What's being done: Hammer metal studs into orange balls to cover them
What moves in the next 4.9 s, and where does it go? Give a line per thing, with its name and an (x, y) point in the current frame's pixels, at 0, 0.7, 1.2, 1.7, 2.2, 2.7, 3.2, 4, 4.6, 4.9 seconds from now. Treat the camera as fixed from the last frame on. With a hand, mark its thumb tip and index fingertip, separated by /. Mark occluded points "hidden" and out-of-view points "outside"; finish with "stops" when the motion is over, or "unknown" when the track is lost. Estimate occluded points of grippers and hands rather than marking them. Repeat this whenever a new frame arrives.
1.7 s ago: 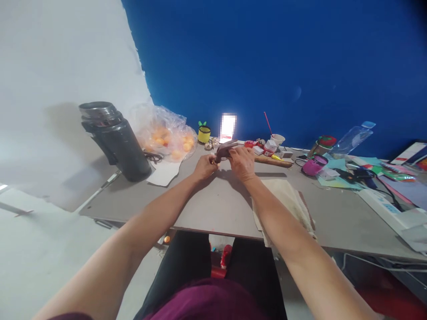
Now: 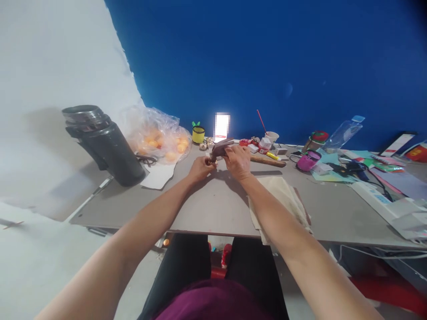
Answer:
claw hammer with wooden handle: (248, 157) (250, 157) (249, 158) (249, 156) (247, 159) (250, 155) (262, 163) (260, 167) stops
orange ball with metal studs: (209, 162) (212, 162) (210, 161) (210, 161) (209, 161) (209, 160) (212, 161) (213, 162) (202, 153) (203, 154)
left hand: (217, 165)/(214, 167) (216, 167)/(214, 166) (215, 167)/(213, 167) (215, 167)/(213, 167) (217, 165)/(213, 165) (217, 165)/(215, 164) (218, 165)/(215, 163) (216, 167)/(215, 160) (208, 156)/(205, 151) unknown
right hand: (223, 152)/(224, 149) (224, 153)/(224, 148) (222, 153)/(223, 149) (223, 153)/(223, 148) (222, 153)/(224, 148) (224, 153)/(224, 148) (238, 157)/(236, 150) (234, 164)/(237, 160) (235, 155)/(233, 155) (226, 154)/(224, 155)

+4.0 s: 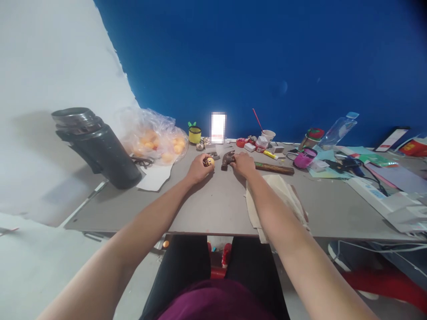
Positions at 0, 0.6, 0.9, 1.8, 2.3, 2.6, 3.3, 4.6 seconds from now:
orange ball with metal studs: (209, 162) (198, 154) (199, 155) (203, 157) (202, 157) (203, 158) (210, 160) (214, 162)
left hand: (213, 167)/(212, 160) (204, 156)/(200, 152) unknown
right hand: (231, 163)/(234, 159) (231, 154)/(230, 154) (223, 153)/(221, 155) (213, 156)/(215, 156) (216, 153)/(216, 155) (223, 162)/(225, 166) (224, 168)/(223, 167) (219, 144)/(224, 144)

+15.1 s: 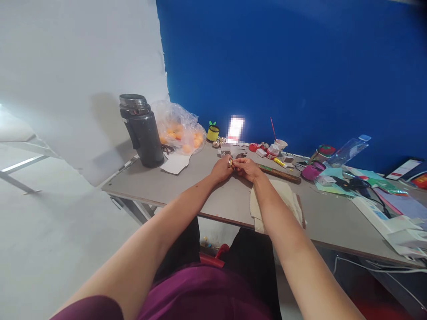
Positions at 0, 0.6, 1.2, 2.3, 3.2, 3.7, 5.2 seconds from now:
left hand: (234, 167)/(232, 163) (232, 167)/(232, 163) (230, 167)/(231, 163) (225, 164)/(227, 159) (227, 164)/(229, 159) (230, 163)/(231, 159) (233, 151)/(235, 158)
right hand: (232, 164)/(233, 164) (232, 165)/(234, 164) (229, 164)/(232, 165) (229, 162)/(227, 162) (229, 160)/(230, 162) (229, 160)/(232, 162) (234, 155)/(236, 159)

